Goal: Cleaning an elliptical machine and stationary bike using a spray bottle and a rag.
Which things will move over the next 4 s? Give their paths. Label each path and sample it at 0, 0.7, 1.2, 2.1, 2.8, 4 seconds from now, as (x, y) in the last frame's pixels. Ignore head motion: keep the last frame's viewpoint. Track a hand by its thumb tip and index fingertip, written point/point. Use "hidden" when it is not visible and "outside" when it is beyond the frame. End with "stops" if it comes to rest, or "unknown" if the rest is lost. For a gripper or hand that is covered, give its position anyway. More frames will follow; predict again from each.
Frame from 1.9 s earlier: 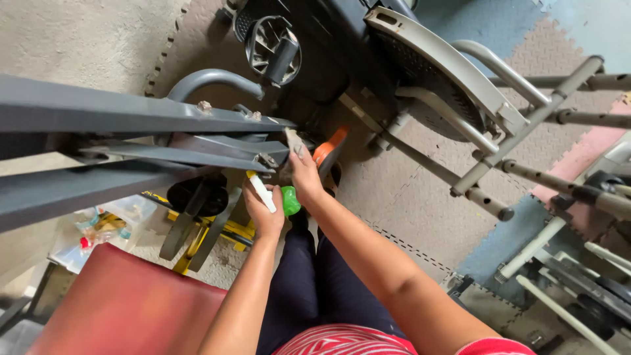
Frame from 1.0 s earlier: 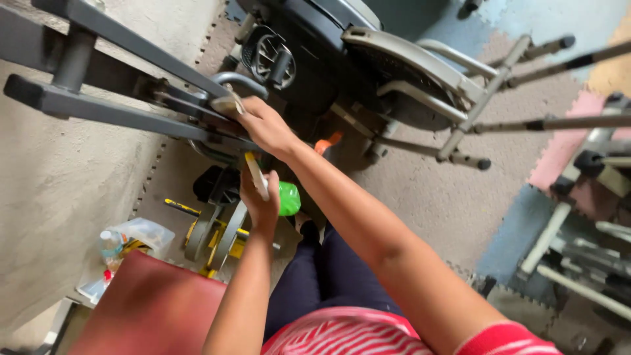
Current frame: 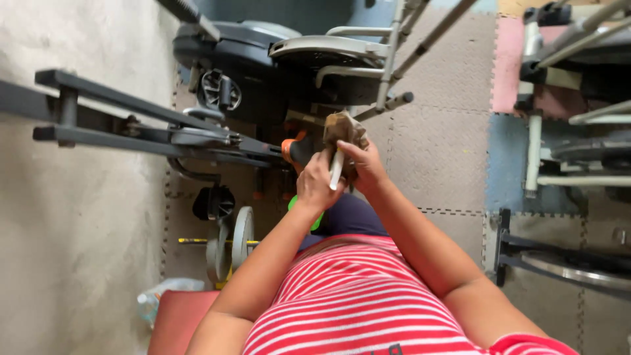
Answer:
green spray bottle with white and yellow nozzle: (317, 193) (415, 121) (475, 36) (506, 14) (511, 16) (475, 45)
brownish-grey rag: (344, 136) (474, 52) outside outside (449, 26) outside
left hand: (343, 178)/(331, 150) (432, 92)/(434, 59) (487, 10)/outside (513, 0)/outside (515, 8)/outside (482, 14)/outside
right hand: (342, 140)/(341, 131) (493, 47)/(475, 33) outside outside (434, 34)/(433, 18) outside

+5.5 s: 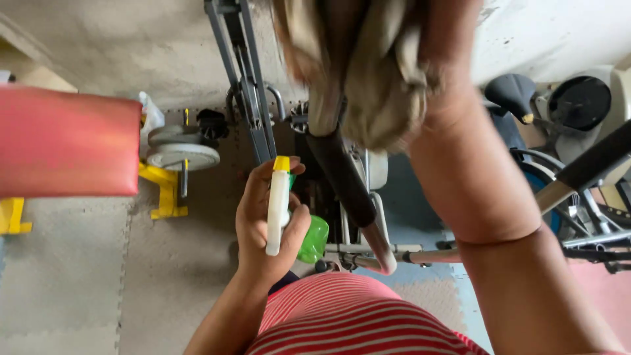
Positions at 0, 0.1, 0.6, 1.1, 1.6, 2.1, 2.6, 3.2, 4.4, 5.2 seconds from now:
green spray bottle with white and yellow nozzle: (293, 219) (299, 223) (301, 220) (290, 231) (325, 260) (320, 276) (337, 272) (432, 304) (472, 267) (463, 274)
brownish-grey rag: (365, 74) (365, 45) (256, 95) (331, 195) (399, 268) (385, 235) (374, 270) (444, 274) (536, 239) (424, 254)
left hand: (306, 206)/(290, 164) (310, 210)/(293, 168) (312, 208)/(299, 169) (312, 215)/(304, 177) (348, 253)/(348, 218) (338, 271)/(343, 239) (357, 275)/(364, 248) (468, 320)/(474, 288) (477, 259)/(471, 224) (472, 265)/(462, 232)
right hand: (338, 119)/(306, 81) (325, 122)/(302, 68) (272, 97)/(247, 28) (321, 225)/(307, 184) (390, 274)/(392, 245) (365, 246)/(369, 220) (362, 257)/(371, 248) (442, 292)/(433, 270) (522, 256)/(560, 217) (420, 276)/(407, 256)

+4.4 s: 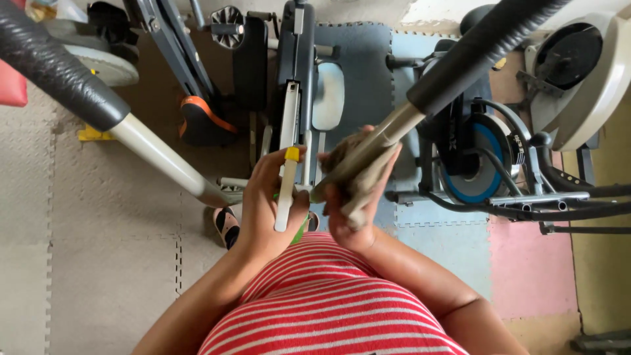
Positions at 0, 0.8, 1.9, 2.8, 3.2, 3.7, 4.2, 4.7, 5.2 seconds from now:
green spray bottle with white and yellow nozzle: (289, 202) (271, 209) (278, 191) (253, 200) (266, 201) (307, 169) (359, 206) (396, 224) (344, 258)
brownish-grey rag: (355, 173) (311, 193) (428, 161) (331, 164) (457, 52) outside outside outside (562, 28)
left hand: (300, 194)/(297, 151) (291, 200)/(279, 159) (304, 189)/(300, 143) (282, 198)/(291, 152) (299, 202)/(308, 155) (338, 163)/(342, 112) (394, 193)/(398, 133) (425, 197)/(412, 147) (359, 226)/(332, 193)
right hand: (329, 191)/(394, 149) (300, 215)/(295, 194) (451, 155)/(428, 102) (316, 174)/(320, 147) (370, 82)/(469, 11) outside outside outside (485, 32)/outside

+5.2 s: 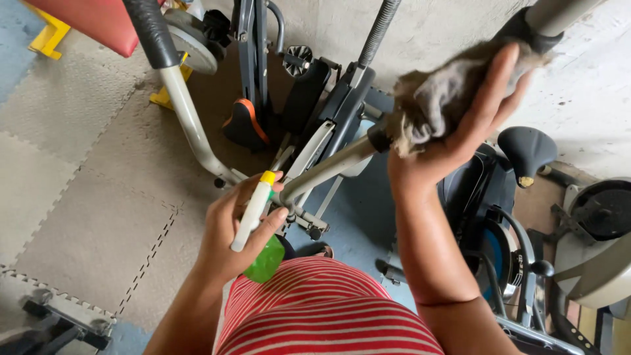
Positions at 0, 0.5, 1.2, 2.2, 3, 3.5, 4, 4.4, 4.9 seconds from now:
green spray bottle with white and yellow nozzle: (258, 232) (215, 225) (145, 218) (144, 220) (206, 219) (219, 223) (247, 239) (265, 256) (267, 267)
brownish-grey rag: (449, 97) (298, 169) (284, 195) (281, 179) (293, 206) (287, 211) (302, 206) (307, 231) (313, 223)
left hand: (283, 213)/(275, 176) (242, 211)/(240, 171) (175, 218)/(188, 182) (171, 222)/(183, 190) (217, 225)/(228, 201) (233, 229)/(243, 204) (259, 242)/(266, 219) (281, 259)/(285, 234) (285, 267)/(288, 247)
right hand: (414, 91)/(500, 69) (277, 169)/(292, 142) (299, 197)/(292, 178) (275, 186)/(280, 162) (287, 219)/(291, 202) (304, 204)/(291, 198) (310, 197)/(304, 192) (308, 235)/(305, 228) (300, 226)/(300, 217)

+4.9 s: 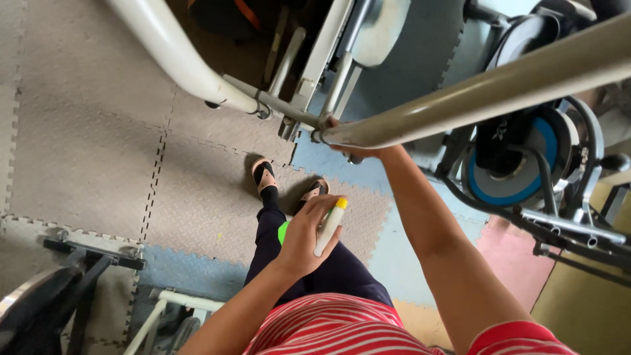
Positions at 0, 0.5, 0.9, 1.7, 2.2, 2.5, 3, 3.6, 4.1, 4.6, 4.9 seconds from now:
green spray bottle with white and yellow nozzle: (317, 229) (309, 222) (285, 210) (173, 161) (155, 141) (141, 122) (113, 110) (104, 100) (111, 93) (153, 128) (205, 148)
brownish-grey rag: (345, 143) (357, 130) (358, 158) (270, 96) (264, 142) (249, 117) (224, 62) (226, 68) (225, 106) (234, 129) (306, 177)
left hand: (340, 226)/(342, 199) (329, 217)/(327, 188) (304, 208)/(304, 176) (197, 166)/(199, 130) (180, 148)/(187, 111) (161, 128)/(162, 88) (137, 117)/(137, 77) (125, 108)/(123, 67) (133, 101)/(130, 59) (177, 138)/(181, 99) (229, 158)/(241, 127)
right hand: (330, 150)/(327, 136) (341, 128)/(339, 130) (365, 155)/(358, 145) (274, 111)/(277, 79) (273, 134)/(276, 127) (262, 111)/(257, 99) (219, 76)/(228, 68) (222, 80)/(228, 68) (244, 99)/(228, 91) (245, 119)/(230, 120) (303, 171)/(304, 164)

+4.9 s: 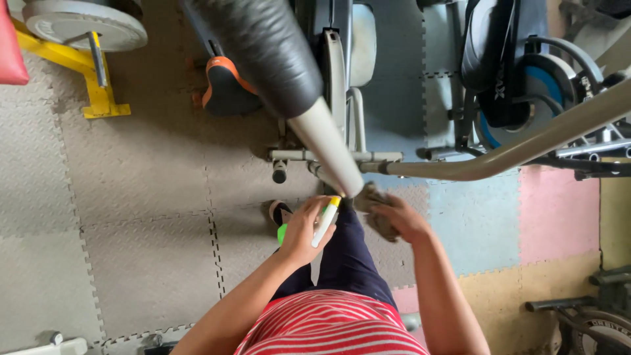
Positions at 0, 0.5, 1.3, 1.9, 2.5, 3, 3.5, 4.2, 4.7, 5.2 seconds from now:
green spray bottle with white and yellow nozzle: (314, 225) (357, 184) (356, 159) (349, 160) (352, 169) (352, 159) (352, 170) (415, 225) (480, 278) (544, 250)
brownish-grey rag: (378, 209) (364, 127) (352, 74) (323, 134) (308, 97) (333, 120) (344, 132) (416, 180) (479, 224) (547, 199)
left hand: (333, 225)/(332, 197) (365, 181)/(362, 162) (363, 157)/(355, 133) (355, 155)/(339, 143) (358, 165)/(341, 151) (357, 156)/(341, 140) (356, 162)/(341, 152) (423, 212)/(406, 197) (484, 264)/(483, 245) (548, 233)/(554, 213)
right hand: (374, 206)/(370, 199) (363, 137)/(361, 127) (355, 79)/(352, 67) (331, 138)/(320, 135) (320, 111)/(305, 111) (347, 126)/(328, 121) (362, 132)/(345, 124) (421, 177)/(410, 170) (492, 238)/(476, 222) (559, 220)/(543, 193)

